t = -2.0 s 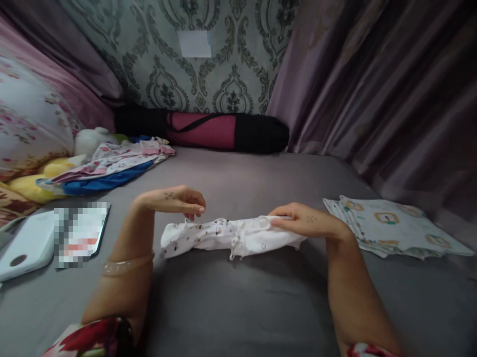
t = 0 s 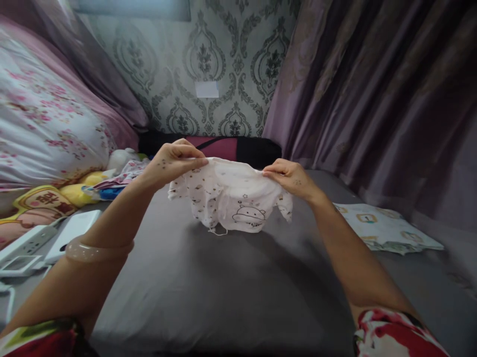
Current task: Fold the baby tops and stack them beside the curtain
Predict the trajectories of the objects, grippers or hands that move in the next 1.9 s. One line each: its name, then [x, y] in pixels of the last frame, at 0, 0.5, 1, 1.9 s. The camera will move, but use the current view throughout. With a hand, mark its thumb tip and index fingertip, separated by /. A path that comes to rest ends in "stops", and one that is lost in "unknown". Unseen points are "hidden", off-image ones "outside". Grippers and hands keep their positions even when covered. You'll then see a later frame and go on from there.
white printed baby top: [231, 195] [233, 185] [234, 182] [237, 167]
left hand: [208, 162]/[206, 162] [213, 152]/[210, 152] [212, 149]/[210, 154] [209, 150]/[206, 152]
right hand: [263, 173]/[260, 175] [265, 148]/[264, 154] [268, 154]/[267, 161] [271, 153]/[268, 156]

